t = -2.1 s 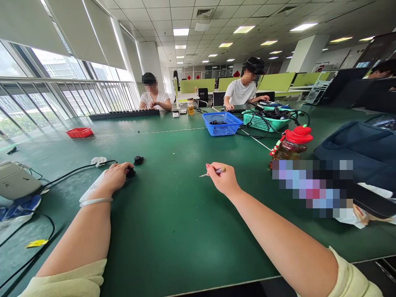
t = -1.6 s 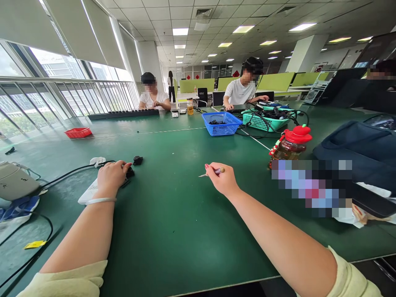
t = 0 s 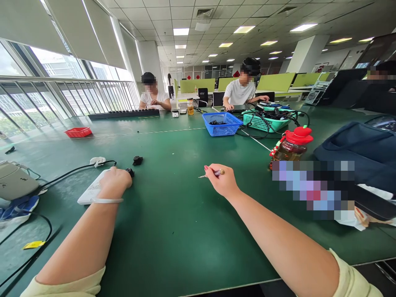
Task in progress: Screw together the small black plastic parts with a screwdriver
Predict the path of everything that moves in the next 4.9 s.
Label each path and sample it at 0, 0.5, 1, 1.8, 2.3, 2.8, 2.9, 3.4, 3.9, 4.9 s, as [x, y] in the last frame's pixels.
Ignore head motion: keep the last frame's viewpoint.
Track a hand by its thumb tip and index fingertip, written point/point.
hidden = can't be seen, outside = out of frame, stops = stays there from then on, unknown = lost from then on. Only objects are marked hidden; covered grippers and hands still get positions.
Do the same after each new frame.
small screwdriver: [212, 173] [212, 174] [212, 175] [212, 175] [205, 185] [214, 175] [215, 175] [200, 205] [208, 180] [203, 176]
black plastic housing: [130, 173] [131, 168] [131, 169] [190, 179] [191, 182] stops
left hand: [130, 175]/[125, 173] [134, 169]/[128, 164] [132, 171]/[128, 161] [188, 183]/[194, 168] [194, 186]/[198, 171] [194, 186]/[199, 173] [195, 186]/[199, 175] [193, 186]/[199, 179] [195, 186]/[199, 178] [195, 188]/[198, 172]
right hand: [206, 167]/[214, 181] [206, 167]/[214, 181] [205, 168]/[215, 181] [209, 166]/[208, 180] [197, 182]/[204, 191] [209, 167]/[209, 181] [213, 163]/[212, 179] [188, 203]/[198, 204] [202, 174]/[204, 187] [194, 172]/[202, 184]

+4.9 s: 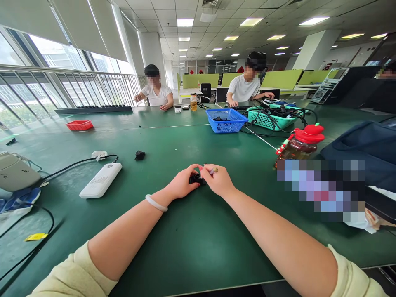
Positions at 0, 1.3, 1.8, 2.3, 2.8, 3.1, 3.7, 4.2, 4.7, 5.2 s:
small screwdriver: [209, 172] [206, 175] [224, 163] [212, 171] [225, 164] [228, 163] [228, 163] stops
black plastic housing: [196, 178] [196, 179] [196, 176] [198, 181] [206, 176] [208, 179] [145, 167] [128, 171] stops
small black insert module: hidden hidden [207, 166] [202, 174] hidden hidden hidden hidden hidden hidden
left hand: [198, 185]/[202, 168] [199, 184]/[203, 172] [192, 175]/[200, 165] [191, 179]/[194, 175] [209, 180]/[210, 167] [212, 182]/[213, 177] [149, 168]/[149, 165] [125, 156]/[125, 157] [128, 162]/[124, 168] [133, 164]/[128, 169]
right hand: [199, 168]/[207, 180] [199, 171]/[208, 182] [222, 154]/[218, 167] [208, 164]/[209, 176] [224, 154]/[220, 167] [228, 152]/[223, 166] [227, 153]/[223, 167] [225, 154]/[222, 167] [224, 155]/[220, 167] [223, 156]/[220, 169]

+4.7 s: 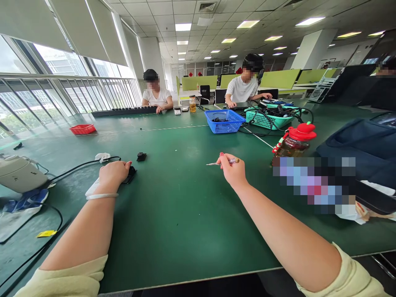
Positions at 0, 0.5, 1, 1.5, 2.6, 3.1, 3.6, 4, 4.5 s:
small screwdriver: [223, 163] [222, 163] [222, 163] [222, 164] [212, 165] [211, 177] [209, 180] [202, 198] [201, 198]
black plastic housing: [132, 171] [134, 172] [133, 171] hidden [186, 173] [196, 177] stops
left hand: [131, 163]/[127, 169] [135, 165]/[130, 170] [143, 173]/[130, 176] unknown
right hand: [221, 154]/[218, 166] [220, 154]/[217, 167] [219, 154]/[217, 167] [219, 155]/[217, 168] [209, 162]/[208, 170] [203, 170]/[210, 184] [201, 177]/[208, 188] [190, 194]/[201, 196] [189, 193]/[199, 197]

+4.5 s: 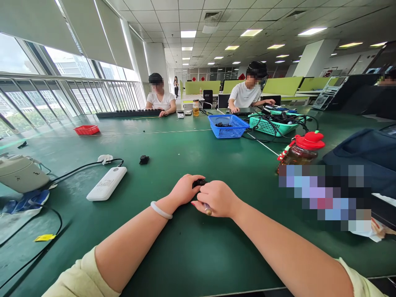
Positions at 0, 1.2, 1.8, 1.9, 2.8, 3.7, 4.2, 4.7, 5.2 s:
small screwdriver: [206, 206] [208, 202] [212, 199] [212, 199] [222, 173] [211, 173] [211, 173] [218, 165] [215, 169]
left hand: [200, 187]/[205, 180] [199, 187]/[205, 179] [201, 187]/[205, 179] [201, 186]/[205, 178] [201, 187]/[203, 176] [201, 190]/[204, 180] [198, 187]/[206, 178] [185, 179]/[187, 174] [200, 181]/[198, 172]
right hand: [194, 201]/[204, 204] [196, 198]/[205, 202] [201, 193]/[209, 200] [201, 193]/[209, 199] [218, 163]/[217, 175] [207, 173]/[209, 172] [209, 171]/[214, 159] [223, 160]/[223, 159] [219, 165]/[217, 163]

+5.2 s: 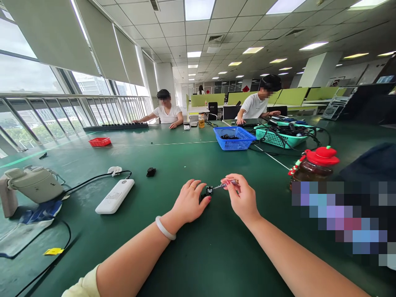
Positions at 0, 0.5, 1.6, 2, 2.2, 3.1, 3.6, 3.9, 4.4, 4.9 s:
small screwdriver: [224, 185] [227, 190] [223, 198] stops
black plastic housing: [204, 196] [211, 192] [148, 179] [142, 187] stops
left hand: [208, 196]/[206, 187] [214, 195]/[216, 187] [150, 180]/[150, 175] [141, 174]/[141, 171] [141, 176]/[141, 173] [141, 184]/[145, 181] [145, 183]/[146, 180] [145, 184]/[146, 181] [139, 178]/[143, 174] [142, 178]/[141, 172]
right hand: [228, 181]/[226, 179] [228, 185]/[224, 184] [224, 193]/[219, 192] stops

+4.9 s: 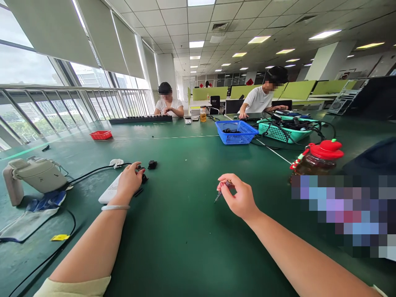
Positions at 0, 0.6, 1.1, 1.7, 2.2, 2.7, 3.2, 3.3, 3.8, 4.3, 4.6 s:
small screwdriver: [222, 191] [221, 191] [220, 191] [221, 191] [220, 191] [221, 191] [221, 191] [221, 192] [220, 189] [224, 192] [230, 194]
black plastic housing: [144, 179] [143, 178] [143, 179] [144, 179] [142, 179] [143, 179] [145, 178] [146, 178] [193, 185] [211, 191] [209, 192]
thin black plastic frame: [139, 192] [139, 192] [139, 192] hidden hidden [142, 169] hidden hidden hidden hidden hidden
left hand: [142, 170]/[141, 164] [142, 170]/[140, 175] [145, 171]/[141, 176] [147, 175]/[143, 175] [147, 185]/[137, 187] [139, 175]/[139, 175] unknown
right hand: [223, 185]/[219, 183] [222, 185]/[218, 184] [223, 185]/[219, 184] [222, 185]/[219, 183] [222, 185]/[218, 183] [223, 185]/[219, 183] [223, 185]/[219, 184] [223, 185]/[219, 183] [218, 187]/[213, 181] [216, 189]/[223, 201] [224, 184]/[228, 201]

